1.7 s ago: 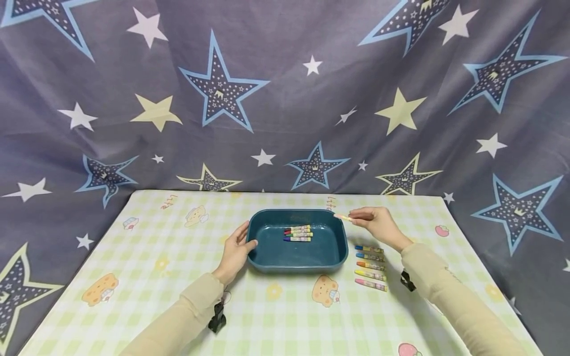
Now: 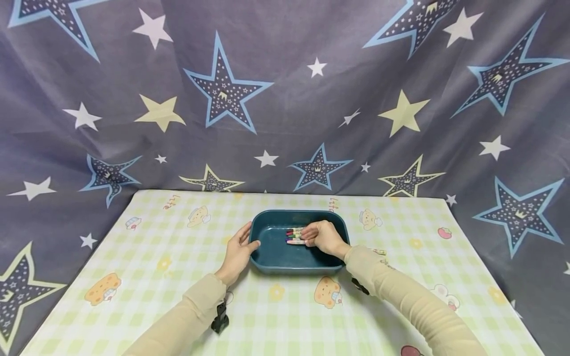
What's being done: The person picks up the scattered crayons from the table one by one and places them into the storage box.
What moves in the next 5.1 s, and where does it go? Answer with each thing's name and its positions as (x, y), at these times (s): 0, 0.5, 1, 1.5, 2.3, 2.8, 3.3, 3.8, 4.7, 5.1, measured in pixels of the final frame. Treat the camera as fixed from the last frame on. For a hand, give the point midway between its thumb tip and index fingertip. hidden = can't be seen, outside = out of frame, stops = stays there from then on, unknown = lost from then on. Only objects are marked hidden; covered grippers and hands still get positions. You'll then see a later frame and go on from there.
blue crayon: (371, 250) (371, 250) (371, 250) (371, 250) (371, 250) (371, 250) (371, 248) (365, 226) (306, 231) (303, 238)
right hand: (295, 239) (296, 238) (295, 232) (318, 219) (362, 239) (364, 245) (363, 245) (359, 223) (300, 228) (297, 235)

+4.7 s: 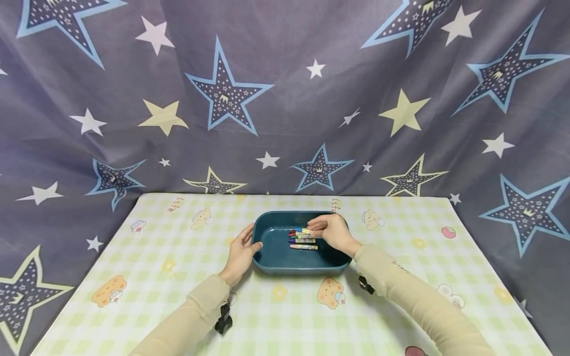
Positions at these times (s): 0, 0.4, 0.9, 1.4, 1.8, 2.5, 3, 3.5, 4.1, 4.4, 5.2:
blue crayon: (308, 231) (305, 239) (303, 241) stops
light blue crayon: (374, 258) (374, 258) (374, 258) (374, 258) (374, 258) (374, 258) (374, 258) (374, 258) (370, 243) (353, 238) (306, 243)
right hand: (302, 229) (299, 236) (299, 239) (297, 235) (311, 225) (363, 243) (361, 253) (362, 253) (359, 240) (341, 234) (296, 240)

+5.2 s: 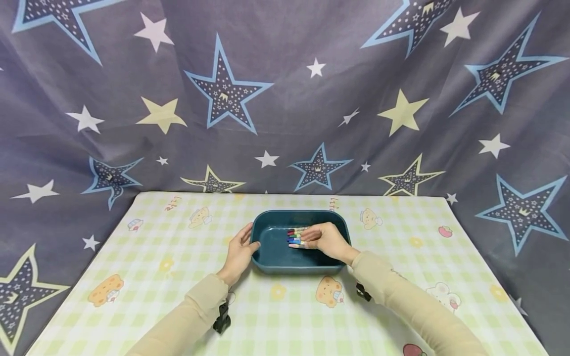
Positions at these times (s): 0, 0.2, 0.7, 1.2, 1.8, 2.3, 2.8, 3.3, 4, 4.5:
light blue crayon: (305, 242) (302, 246) (304, 260) hidden hidden hidden hidden hidden hidden hidden
orange crayon: (374, 266) (374, 266) (374, 266) (374, 266) (374, 266) (374, 266) (374, 266) (374, 266) (365, 244) (329, 232)
right hand: (295, 239) (292, 243) (293, 244) (291, 238) (335, 232) (362, 255) (369, 263) (368, 264) (360, 244) (326, 231)

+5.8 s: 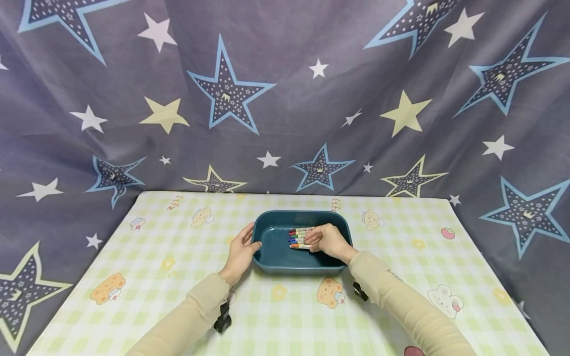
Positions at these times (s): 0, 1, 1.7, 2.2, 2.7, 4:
orange crayon: (303, 246) (305, 265) stops
yellow crayon: (375, 277) (375, 277) (375, 277) (375, 277) (375, 276) (372, 252)
right hand: (300, 245) (303, 231) (357, 235) (369, 261) (367, 270) (362, 252)

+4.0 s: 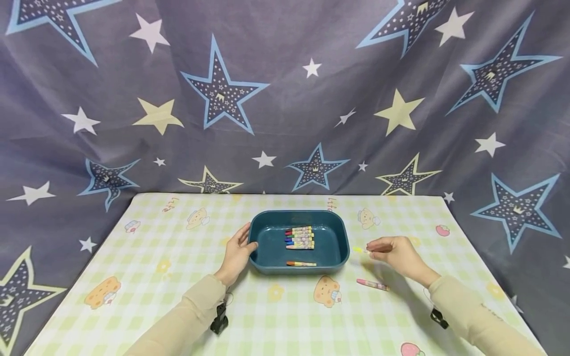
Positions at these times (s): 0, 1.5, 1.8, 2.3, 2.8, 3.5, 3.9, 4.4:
yellow crayon: (368, 250) (300, 246) (300, 247) (301, 255) stops
right hand: (358, 250) (294, 244) (294, 244) (293, 240) (301, 232) (361, 259) (366, 275) (364, 281)

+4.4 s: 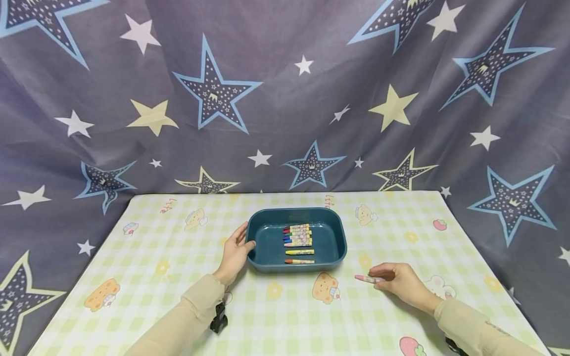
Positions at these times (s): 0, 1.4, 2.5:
pink crayon: (369, 280) (329, 239) (297, 248)
right hand: (362, 277) (325, 237) (292, 246)

